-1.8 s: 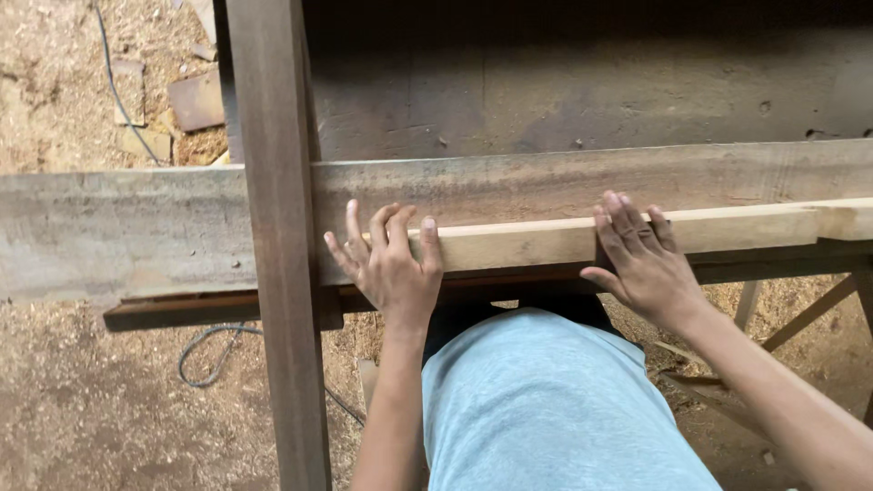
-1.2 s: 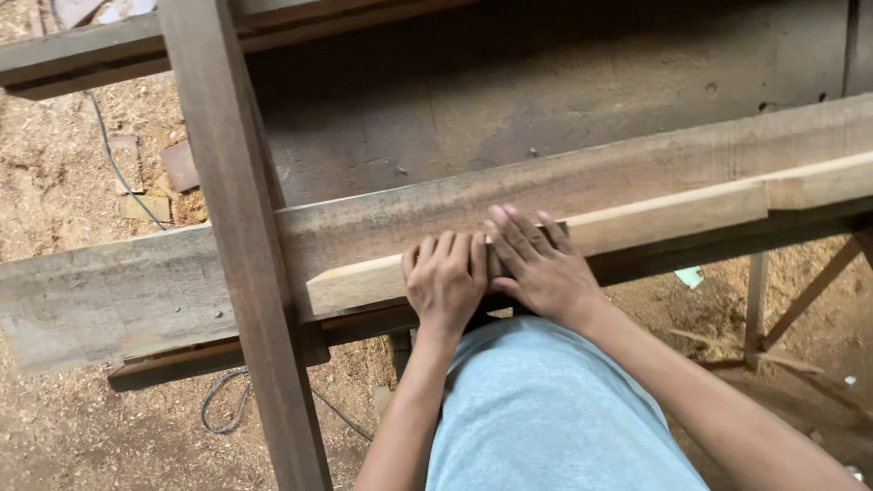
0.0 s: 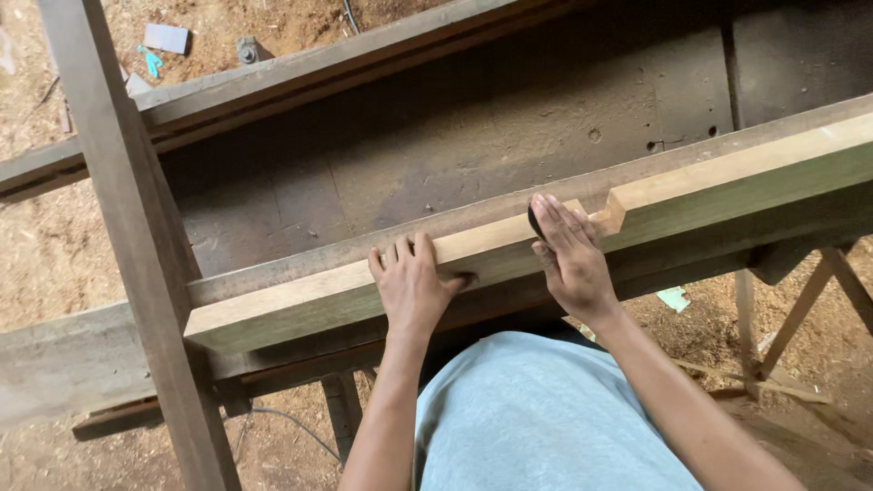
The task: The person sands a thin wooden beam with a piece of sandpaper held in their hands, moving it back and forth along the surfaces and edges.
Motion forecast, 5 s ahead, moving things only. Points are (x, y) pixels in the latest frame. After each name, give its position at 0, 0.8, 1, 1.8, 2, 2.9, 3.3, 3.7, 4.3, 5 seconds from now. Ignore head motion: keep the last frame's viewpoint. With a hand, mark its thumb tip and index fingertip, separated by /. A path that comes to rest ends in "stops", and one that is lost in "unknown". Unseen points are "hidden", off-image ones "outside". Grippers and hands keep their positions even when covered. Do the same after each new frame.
thin pale notched wooden beam: (668, 199) (652, 232) (656, 234) (650, 228) (648, 229) (636, 235) (638, 235) (638, 235) (652, 230) (652, 230)
dark piece of sandpaper: (548, 222) (527, 266) (541, 256) (575, 266) (575, 271) (568, 280) (565, 268) (572, 280) (578, 243) (573, 259)
left hand: (465, 284)/(423, 247) (477, 286)/(483, 252) (484, 292)/(486, 254) (515, 292)/(525, 242) (534, 288)/(531, 242) (523, 276)/(541, 245) (528, 278)/(541, 246) (529, 277)/(542, 244) (575, 232)/(572, 221) (567, 236)/(572, 226)
right hand: (533, 245)/(534, 203) (510, 290)/(516, 241) (532, 276)/(533, 240) (574, 286)/(576, 256) (570, 292)/(566, 252) (566, 300)/(551, 268) (567, 300)/(557, 289) (574, 307)/(560, 284) (561, 293)/(600, 220) (569, 267)/(569, 282)

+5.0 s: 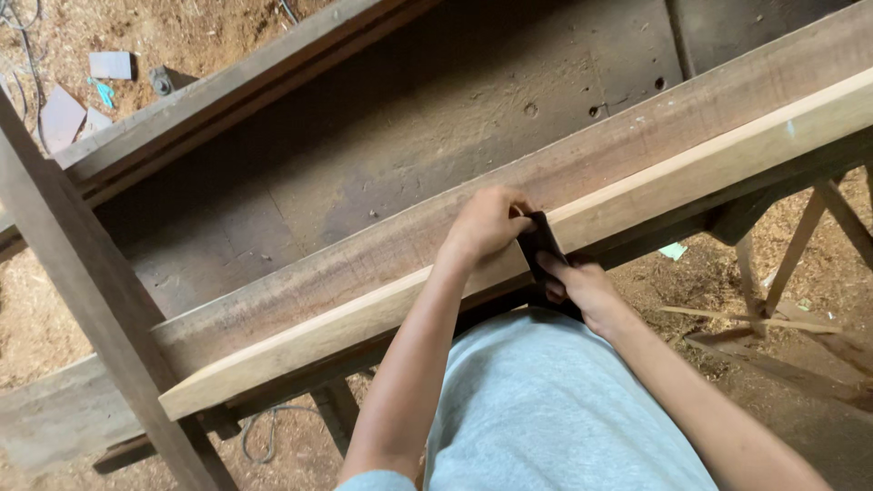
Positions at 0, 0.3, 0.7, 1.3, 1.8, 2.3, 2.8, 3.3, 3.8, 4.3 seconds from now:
dark piece of sandpaper: (540, 245) (541, 244) (534, 235) (537, 238) (535, 231) (542, 234) (545, 239) (606, 245) (583, 232) (564, 232)
left hand: (530, 222)/(535, 210) (520, 217)/(508, 218) (516, 276)/(498, 241) (506, 275)/(498, 246) (504, 272)/(498, 244) (509, 275)/(497, 248) (506, 276)/(497, 246) (515, 273)/(511, 220) (529, 272)/(537, 220) (528, 275)/(533, 211)
right hand: (538, 254)/(539, 270) (536, 251)/(536, 267) (537, 244)/(551, 272) (536, 248)/(550, 278) (541, 244)/(551, 276) (547, 247)/(558, 286) (550, 249)/(566, 279) (609, 279)/(634, 287) (592, 245)/(637, 238) (563, 247)/(550, 198)

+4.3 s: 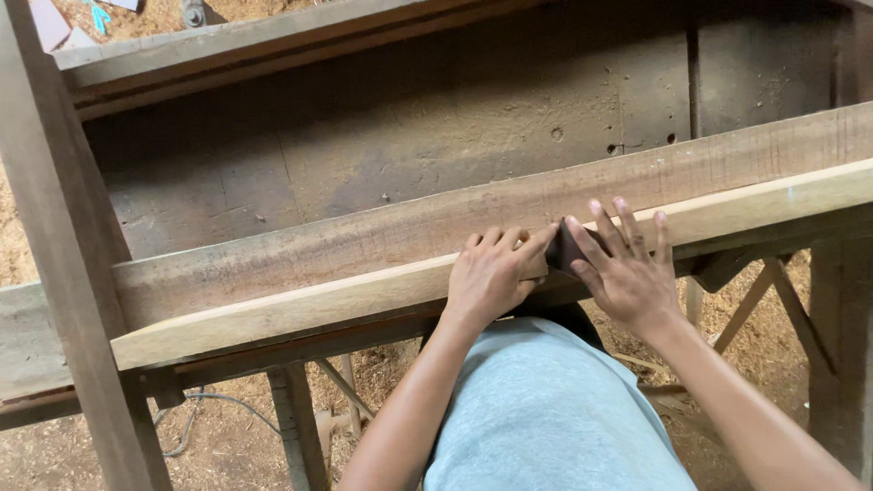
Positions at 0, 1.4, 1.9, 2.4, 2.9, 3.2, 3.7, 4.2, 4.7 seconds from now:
thin pale notched wooden beam: (632, 232) (619, 240) (625, 232) (611, 243) (598, 252) (600, 257) (617, 254) (604, 252) (593, 246)
dark piece of sandpaper: (581, 248) (652, 227) (752, 198) (721, 224) (722, 221) (722, 220) (684, 240) (657, 232) (805, 182)
left hand: (535, 285)/(556, 224) (585, 281)/(582, 219) (639, 254)/(652, 206) (613, 238)/(646, 210) (610, 277)/(609, 237) (607, 277)/(604, 244) (610, 280)/(613, 233) (628, 274)/(591, 223) (594, 274)/(592, 203)
right hand: (577, 263)/(574, 214) (620, 252)/(648, 191) (701, 251)/(732, 181) (697, 262)/(690, 196) (664, 257)/(654, 227) (706, 250)/(678, 206) (688, 261)/(668, 226) (652, 257)/(614, 232) (815, 176)/(791, 185)

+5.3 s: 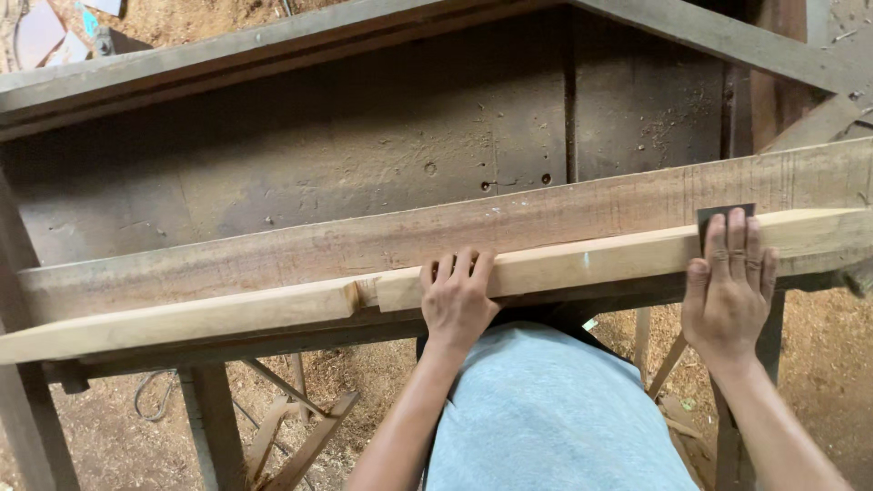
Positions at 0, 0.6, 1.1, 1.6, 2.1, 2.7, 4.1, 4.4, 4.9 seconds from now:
thin pale notched wooden beam: (439, 284) (436, 255) (432, 240) (425, 240) (428, 278) (412, 272) (425, 271) (426, 270) (420, 274)
dark piece of sandpaper: (726, 229) (576, 228) (540, 198) (526, 211) (504, 254) (406, 263) (389, 279) (389, 280) (483, 261)
left hand: (495, 296)/(492, 251) (515, 264)/(480, 217) (517, 225)/(475, 187) (380, 283)/(366, 223) (399, 319)/(387, 277) (381, 303)/(372, 271) (371, 306)/(376, 276) (373, 299)/(374, 278) (380, 315)/(374, 282)
right hand: (680, 261)/(693, 218) (557, 254)/(565, 210) (526, 223)/(524, 181) (485, 221)/(517, 176) (453, 247)/(510, 206) (373, 295)/(397, 236) (386, 275)/(389, 263) (388, 266)/(392, 265) (448, 263)/(454, 249)

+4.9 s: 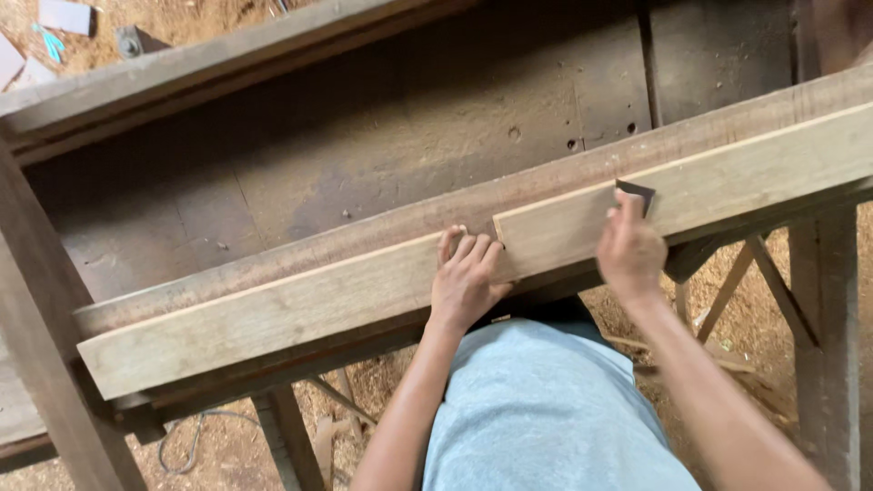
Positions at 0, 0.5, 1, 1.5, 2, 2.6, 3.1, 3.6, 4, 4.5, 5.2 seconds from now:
thin pale notched wooden beam: (548, 233) (544, 237) (548, 228) (584, 222) (596, 218) (596, 217) (573, 223) (572, 221) (574, 202) (586, 178) (584, 211)
dark piece of sandpaper: (632, 202) (567, 241) (690, 190) (778, 144) (672, 182) (859, 137) (795, 138) (810, 152) outside (852, 81) (810, 141)
left hand: (506, 285)/(499, 250) (529, 289)/(496, 234) (598, 249)/(588, 196) (677, 184)/(671, 139) (653, 179)/(652, 149) (719, 225)/(705, 152) (673, 237)/(701, 152) (694, 231)/(711, 140) (729, 208)/(691, 142) (729, 155)/(713, 119) (748, 164)/(748, 146)
right hand: (590, 211)/(590, 198) (570, 232)/(565, 212) (658, 200)/(657, 161) (740, 162)/(744, 125) (688, 191)/(667, 161) (799, 158)/(806, 121) (761, 157)/(765, 118) (811, 154)/(799, 126) outside (815, 109)/(823, 70) (808, 163)/(796, 133)

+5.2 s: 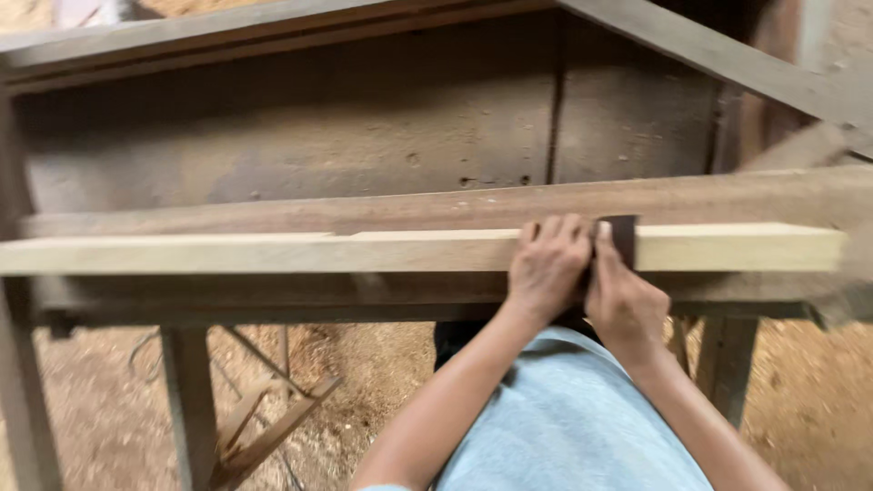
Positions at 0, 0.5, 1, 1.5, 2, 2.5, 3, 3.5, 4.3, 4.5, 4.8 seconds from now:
thin pale notched wooden beam: (416, 251) (427, 251) (427, 251) (429, 251) (425, 252) (422, 251) (394, 252) (406, 258) (396, 255) (393, 257) (381, 253)
dark piece of sandpaper: (615, 241) (633, 237) (644, 246) (628, 237) (637, 245) (606, 245) (553, 246) (525, 244) (463, 246) (392, 255) (401, 249)
left hand: (579, 248)/(582, 231) (574, 252)/(590, 220) (534, 274)/(547, 228) (538, 275)/(538, 221) (519, 275)/(534, 227) (519, 279)/(514, 227) (429, 277)/(407, 232) (445, 283)/(430, 240) (409, 292)/(374, 223) (388, 286)/(323, 231) (363, 288)/(322, 233)
right hand: (606, 262)/(609, 231) (632, 245)/(653, 209) (612, 299)/(643, 207) (610, 275)/(624, 201) (640, 291)/(636, 200) (582, 282)/(598, 206) (539, 282)/(548, 220) (473, 276)/(511, 210) (430, 311)/(445, 222) (389, 316)/(381, 228) (399, 311)/(397, 225)

